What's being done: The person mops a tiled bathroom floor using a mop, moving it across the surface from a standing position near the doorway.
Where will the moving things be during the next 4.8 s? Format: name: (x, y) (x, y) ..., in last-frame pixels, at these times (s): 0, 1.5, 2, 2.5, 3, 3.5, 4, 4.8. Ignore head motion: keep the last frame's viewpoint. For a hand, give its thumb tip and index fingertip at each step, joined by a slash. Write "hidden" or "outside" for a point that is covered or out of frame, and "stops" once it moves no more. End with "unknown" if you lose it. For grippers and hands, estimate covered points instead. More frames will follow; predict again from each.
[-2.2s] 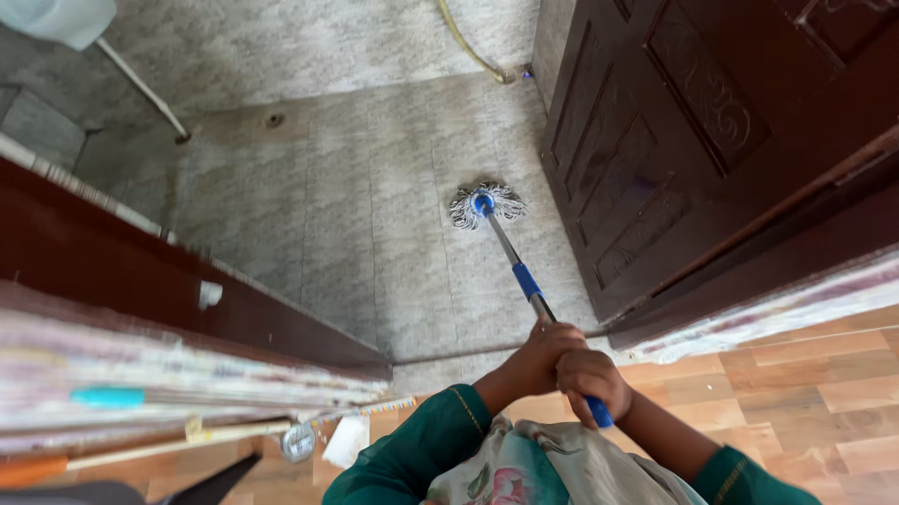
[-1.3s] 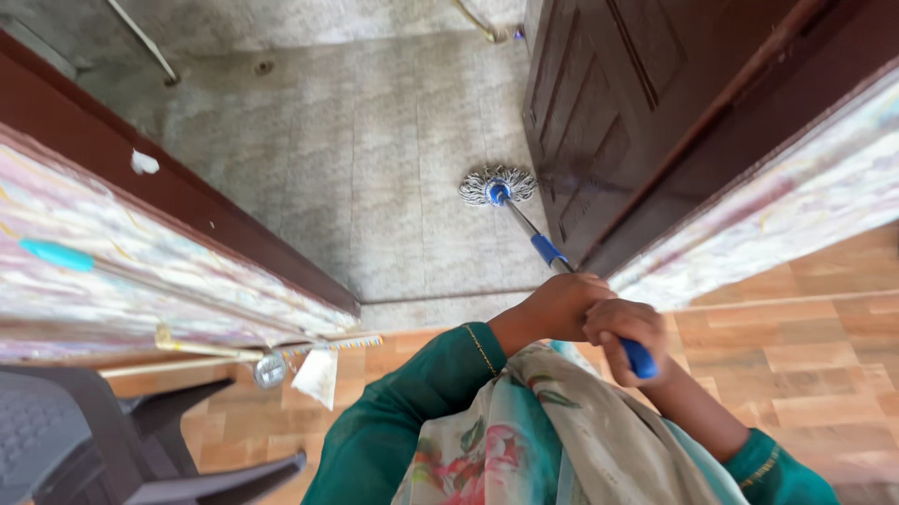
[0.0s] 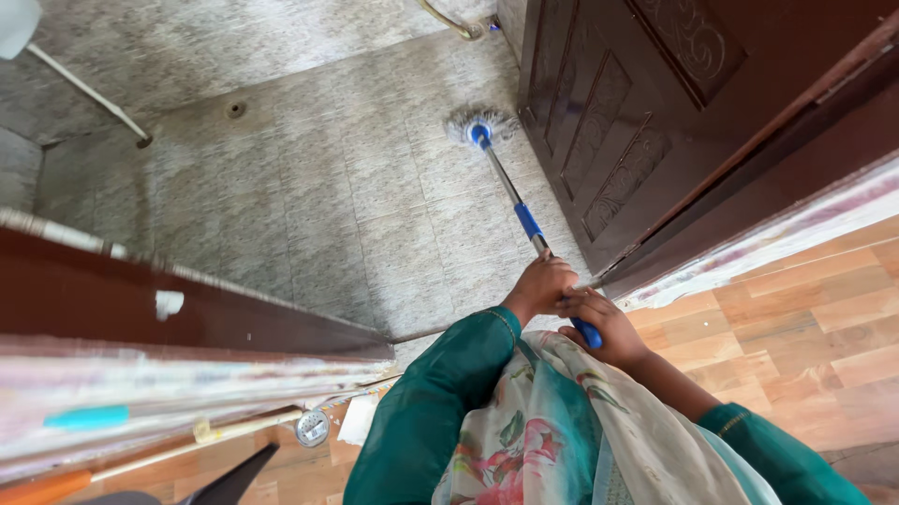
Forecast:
string mop with blue and steel handle: (525, 219) (446, 231) (534, 421) (462, 402) (356, 230) (414, 353) outside (479, 175)
left hand: (571, 294)/(563, 288) (495, 308)/(487, 300) (632, 431)/(607, 429) (590, 457)/(576, 426) (426, 311)/(415, 280) (493, 419)/(481, 394) outside (523, 261)/(521, 231)
right hand: (561, 332)/(561, 312) (488, 343)/(488, 326) outside outside (410, 324)/(418, 322) (478, 475)/(473, 476) outside (505, 272)/(508, 270)

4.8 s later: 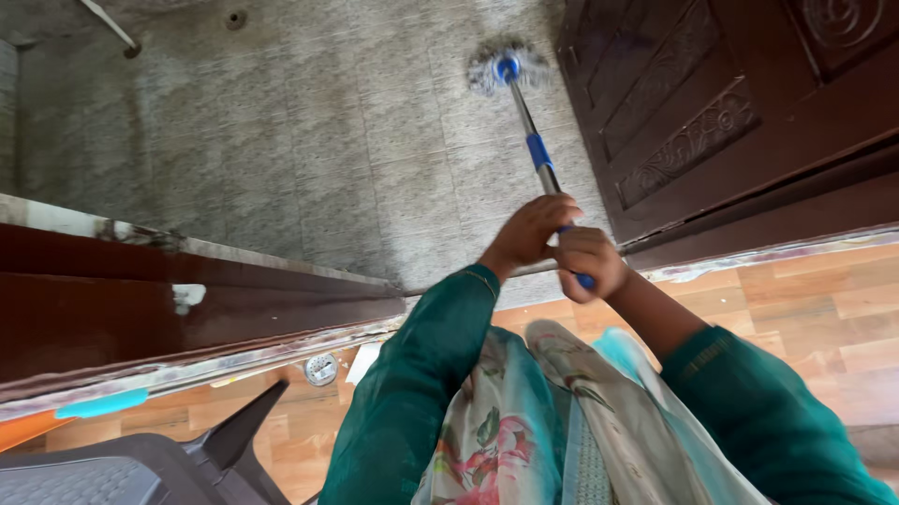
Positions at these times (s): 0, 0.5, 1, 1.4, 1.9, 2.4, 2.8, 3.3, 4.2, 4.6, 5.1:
string mop with blue and steel handle: (538, 150) (661, 325) outside (650, 280) (572, 160) (639, 343) outside (557, 318) (565, 304) (627, 412) (469, 215)
left hand: (572, 250)/(576, 217) (705, 435)/(712, 399) outside (675, 446)/(684, 384) (591, 263)/(594, 245) (704, 428)/(683, 406) outside (632, 422)/(618, 386) (619, 329)/(611, 320) (738, 489)/(704, 434) (539, 266)/(527, 258)
right hand: (561, 269)/(565, 267) outside outside outside (582, 300)/(585, 294) outside/(714, 499) outside (662, 501)/outside (643, 415)/(644, 414) outside (545, 332)/(547, 324)

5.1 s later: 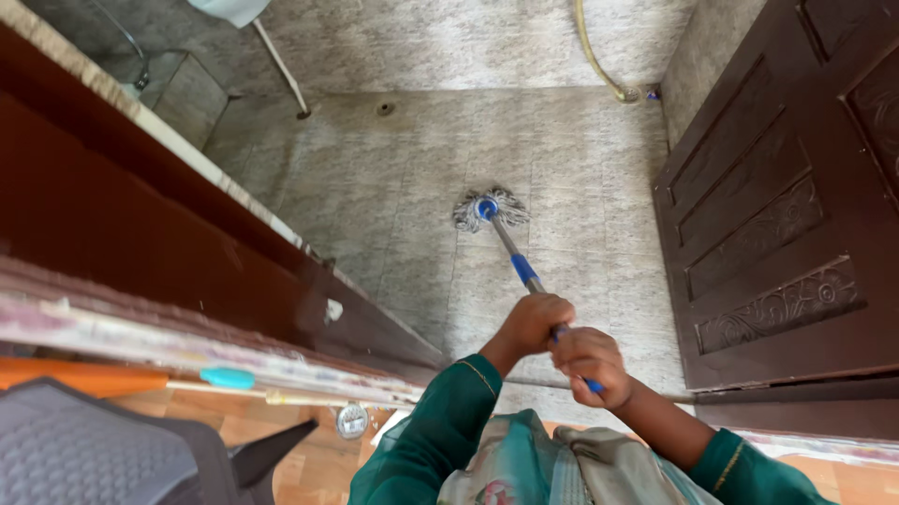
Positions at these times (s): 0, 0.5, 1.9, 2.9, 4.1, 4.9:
string mop with blue and steel handle: (523, 268) (505, 306) (467, 303) outside (681, 458) (706, 370)
left hand: (572, 331)/(563, 322) (560, 378)/(552, 363) (510, 364)/(506, 364) outside outside outside/(770, 472)
right hand: (565, 380)/(569, 374) (563, 431)/(561, 423) (513, 420)/(509, 417) outside outside outside

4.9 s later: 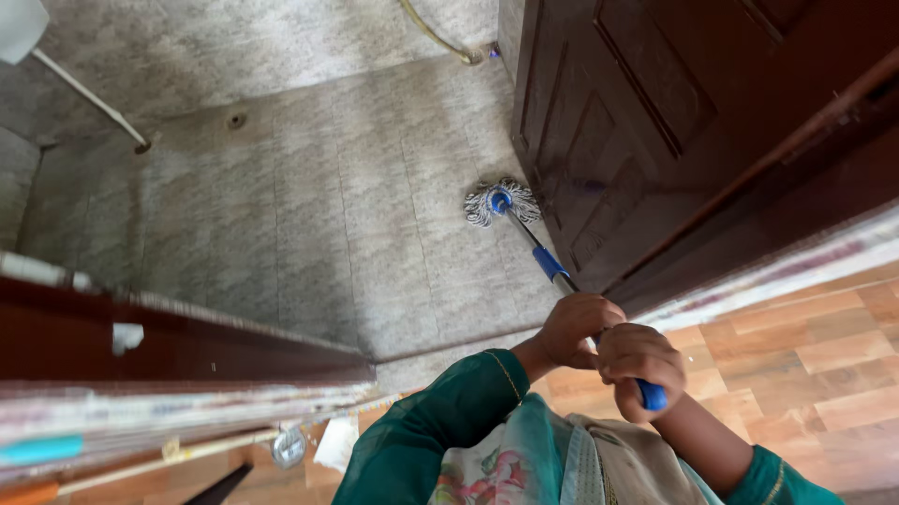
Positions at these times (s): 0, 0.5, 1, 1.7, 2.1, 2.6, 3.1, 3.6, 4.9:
string mop with blue and steel handle: (546, 262) (507, 230) (555, 428) (470, 345) (430, 245) (462, 336) (481, 478) (395, 300) (429, 466)
left hand: (614, 373)/(618, 330) (536, 311)/(539, 298) outside/(639, 469) (551, 455)/(538, 404) (462, 332)/(466, 313) (531, 382)/(522, 368) outside (471, 375)/(457, 347) outside/(541, 491)
right hand: (625, 369)/(610, 371) (530, 343)/(526, 339) outside (560, 457)/(552, 465) (467, 363)/(459, 352) (535, 438)/(528, 438) outside (465, 389)/(457, 395) outside

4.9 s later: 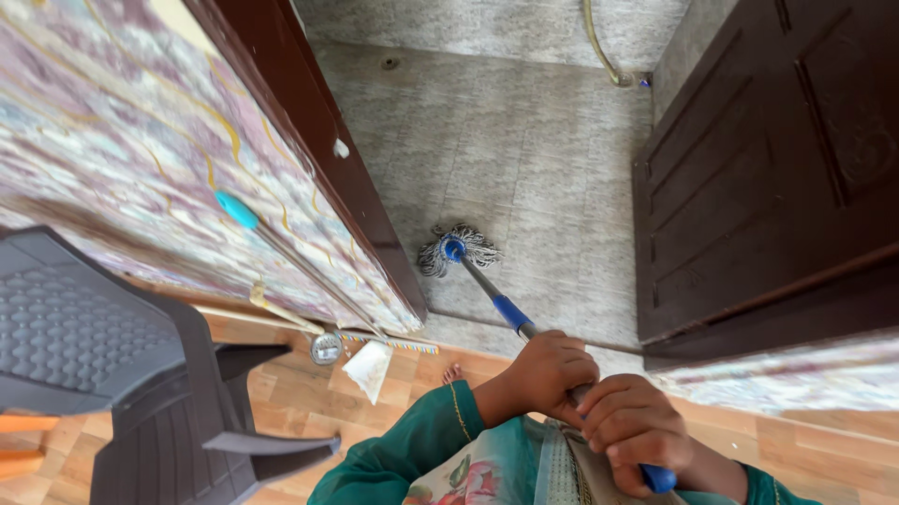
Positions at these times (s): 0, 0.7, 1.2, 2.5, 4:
string mop with blue and steel handle: (508, 311) (451, 209) (480, 333) (568, 204) (650, 240)
left hand: (594, 431)/(585, 383) (475, 289)/(486, 266) (523, 442)/(543, 392) (573, 289)/(576, 282) (668, 367)/(677, 335)
right hand: (621, 484)/(619, 444) (470, 316)/(466, 310) (515, 472)/(504, 467) (562, 302)/(555, 292) (689, 359)/(683, 352)

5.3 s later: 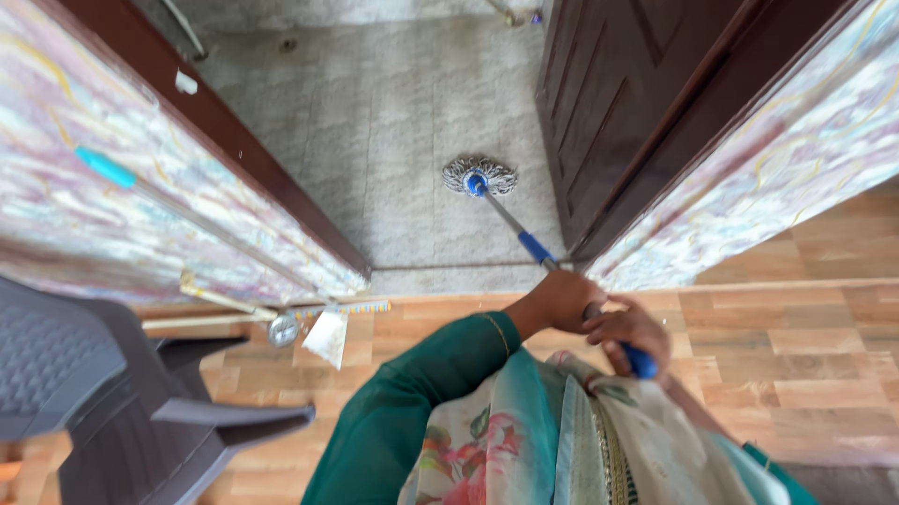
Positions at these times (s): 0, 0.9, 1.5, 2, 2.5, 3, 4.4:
string mop with blue and steel handle: (532, 247) (438, 135) (422, 88) (434, 155) (451, 221) (411, 141) (430, 132)
left hand: (600, 324)/(585, 310) (486, 205)/(477, 199) (454, 162)/(453, 155) (479, 220)/(469, 215) (529, 284)/(511, 273) (484, 209)/(475, 187) (504, 268)/(518, 246)
right hand: (607, 336)/(603, 338) (475, 207)/(472, 202) (436, 169)/(437, 151) (463, 251)/(462, 231) (531, 310)/(528, 296) (465, 226)/(467, 230) (485, 159)/(490, 184)

